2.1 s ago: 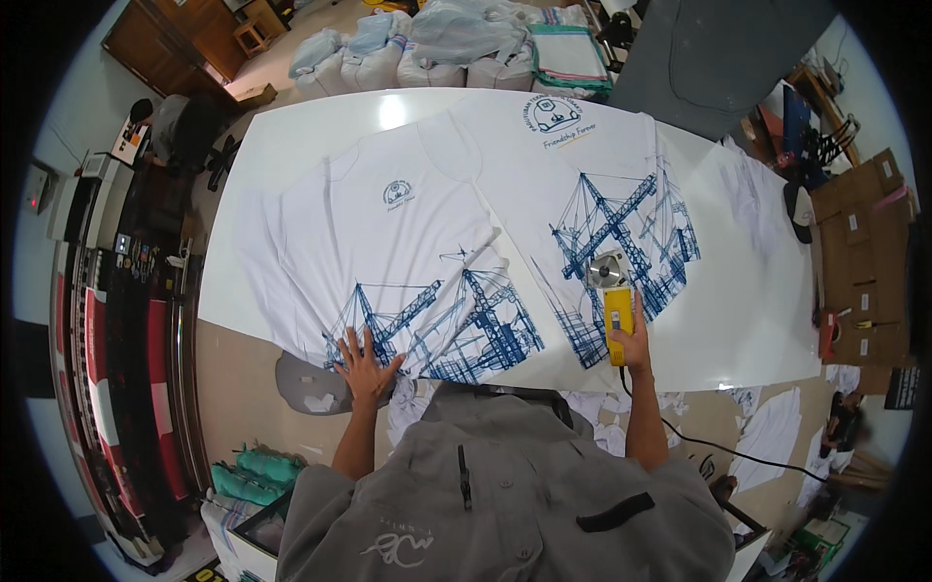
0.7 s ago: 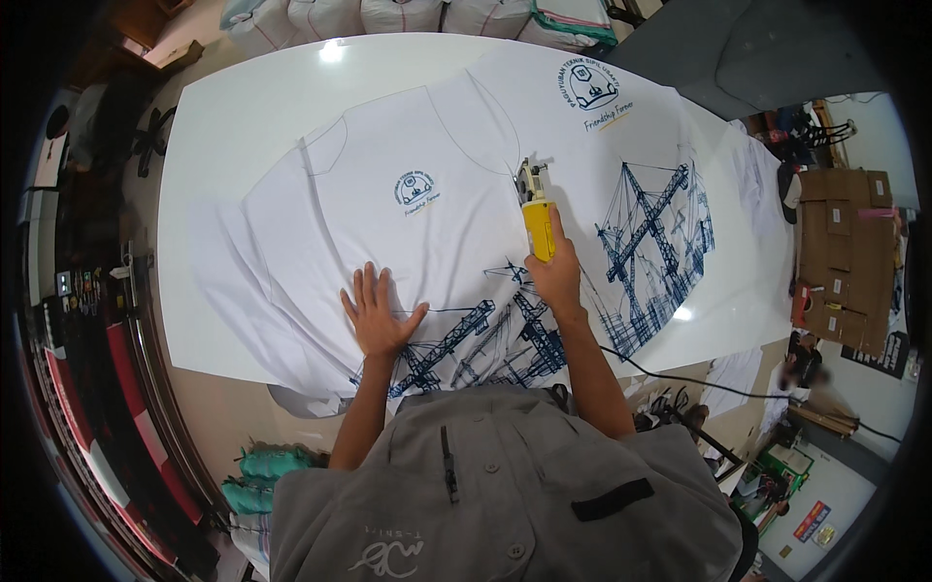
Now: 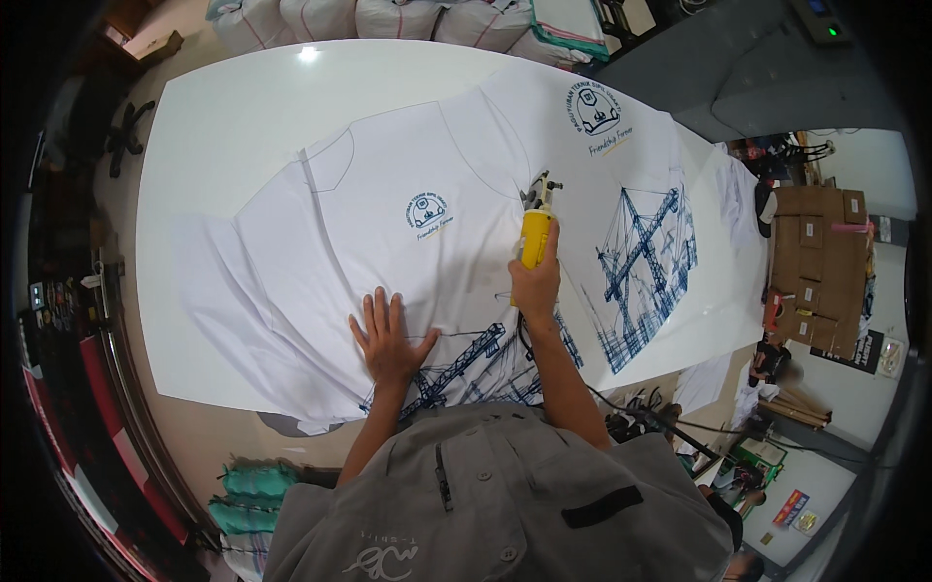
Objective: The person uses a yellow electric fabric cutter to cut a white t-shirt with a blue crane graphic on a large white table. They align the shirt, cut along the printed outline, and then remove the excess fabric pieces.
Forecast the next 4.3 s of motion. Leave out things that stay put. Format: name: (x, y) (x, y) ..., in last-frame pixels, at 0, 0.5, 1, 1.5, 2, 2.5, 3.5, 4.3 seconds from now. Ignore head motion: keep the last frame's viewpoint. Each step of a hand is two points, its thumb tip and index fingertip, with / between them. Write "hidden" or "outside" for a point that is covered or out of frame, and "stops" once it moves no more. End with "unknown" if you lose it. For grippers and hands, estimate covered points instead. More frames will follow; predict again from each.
yellow electric fabric cutter: (536, 226) (550, 207) (551, 174) (528, 119) (536, 106) (586, 270) (559, 206) (548, 201)
left hand: (436, 329)/(395, 297) (434, 331)/(394, 299) (431, 333)/(390, 299) (432, 336)/(390, 302) (428, 328)/(383, 297) (517, 337)/(517, 308) stops
right hand: (519, 261)/(557, 221) (544, 249)/(570, 200) (557, 213)/(568, 160) (544, 158)/(541, 103) (547, 145)/(549, 91) (605, 306)/(600, 259) (590, 232)/(567, 192) (576, 227)/(555, 187)

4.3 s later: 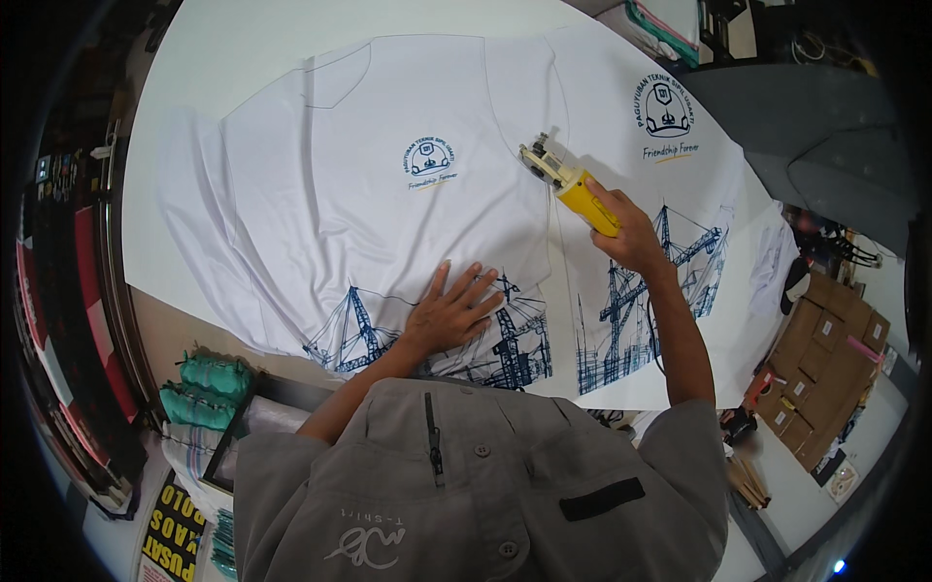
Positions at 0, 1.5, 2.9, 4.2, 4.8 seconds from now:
yellow electric fabric cutter: (577, 191) (625, 143) (614, 401) (491, 412) (485, 402)
white t-shirt front panel with small logo and crane print: (415, 223) (415, 222) (563, 182) (528, 224) (520, 237)
white t-shirt back panel with large logo and crane print: (655, 207) (655, 207) (698, 248) (688, 252) (688, 252)
plain white excess fabric piece: (195, 207) (195, 207) (383, 252) (352, 181) (361, 193)
left hand: (490, 322)/(500, 298) (520, 212)/(515, 167) (685, 211)/(688, 166) (374, 325)/(350, 281) (372, 331)/(352, 290)
right hand: (599, 231)/(590, 179) (610, 174)/(653, 135) (598, 433)/(628, 395) (483, 441)/(506, 416) (480, 427)/(500, 402)

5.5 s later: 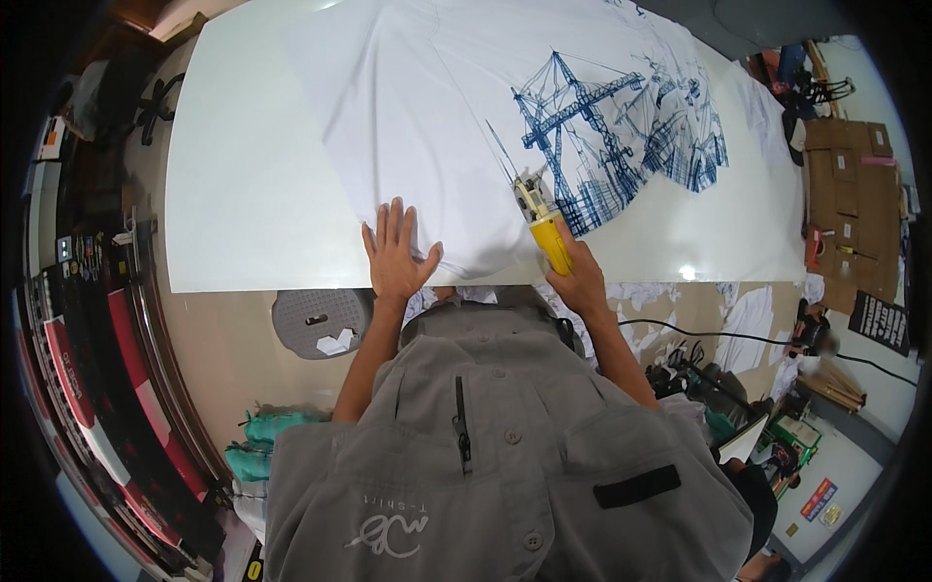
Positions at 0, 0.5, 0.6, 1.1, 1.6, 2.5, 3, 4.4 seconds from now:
yellow electric fabric cutter: (543, 228) (508, 151) (503, 136) (459, 58) (476, 58) (572, 208) (479, 146) (475, 98)
white t-shirt front panel with small logo and crane print: (546, 102) (544, 87) (543, 83) (547, 76) (551, 69) (556, 90) (540, 82) (511, 44)
plain white excess fabric piece: (408, 153) (400, 145) (403, 144) (404, 140) (406, 136) (386, 158) (376, 139) (390, 157)
right hand: (553, 270)/(560, 219) (519, 195)/(525, 137) (513, 180)/(518, 123) (468, 97)/(472, 43) (484, 94)/(495, 42) (577, 256)/(595, 201) (480, 194)/(500, 138) (478, 136)/(493, 82)

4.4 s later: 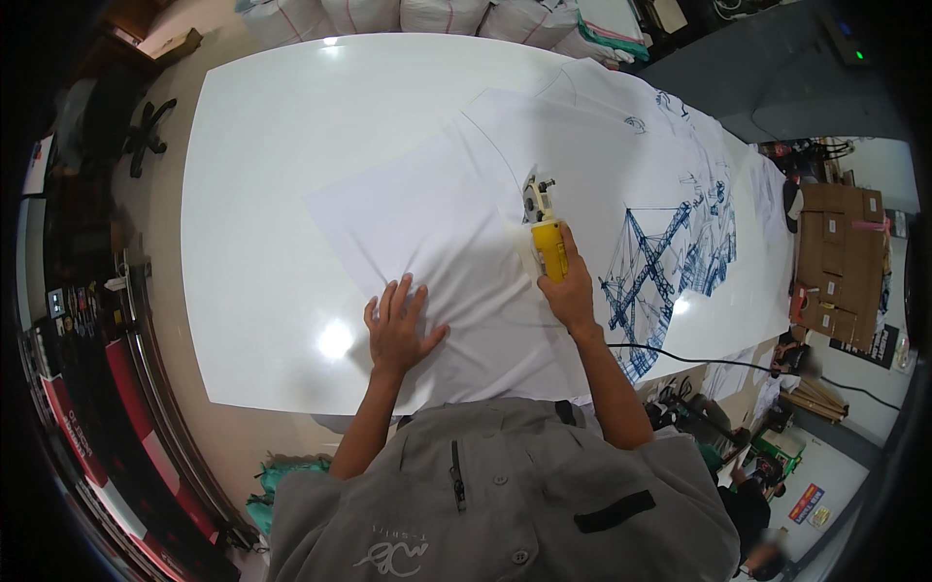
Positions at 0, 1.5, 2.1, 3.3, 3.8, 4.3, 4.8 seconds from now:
yellow electric fabric cutter: (546, 236) (613, 239) (691, 352) (651, 320) (659, 352) (631, 351) (639, 356)
white t-shirt front panel with small logo and crane print: (609, 215) (630, 210) (604, 240) (461, 315) (420, 265) (496, 175) (564, 232)
plain white excess fabric piece: (437, 262) (524, 358) hidden hidden hidden hidden hidden
left hand: (443, 327)/(422, 290) (556, 430)/(567, 401) (519, 308)/(535, 271) (440, 360)/(424, 357) (378, 222)/(331, 228) (560, 230)/(558, 197) (566, 320)/(566, 294)
right hand: (546, 276)/(566, 223) (608, 279)/(638, 222) (676, 380)/(709, 347) (660, 349)/(665, 305) (657, 385)/(676, 340) (627, 388)/(649, 342) (639, 388)/(654, 349)

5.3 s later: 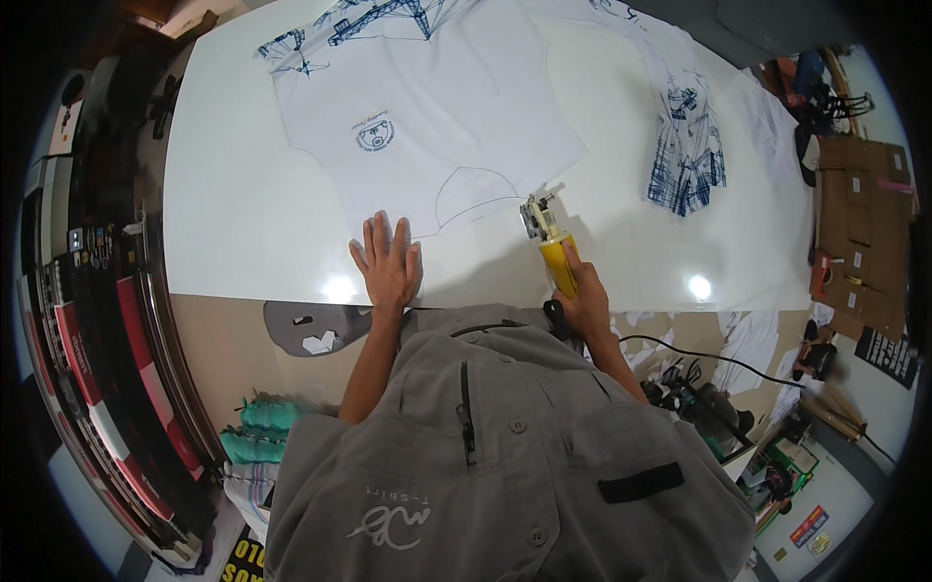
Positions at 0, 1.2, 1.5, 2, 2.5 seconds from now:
yellow electric fabric cutter: (553, 250) (545, 200) (543, 200) (535, 187) (518, 177)
white t-shirt front panel with small logo and crane print: (430, 105) (416, 114) (416, 115) (418, 119) (421, 123)
right hand: (559, 292)/(567, 242) (572, 234)/(555, 185) (569, 233)/(553, 185) (567, 219)/(540, 172) (554, 203)/(520, 159)

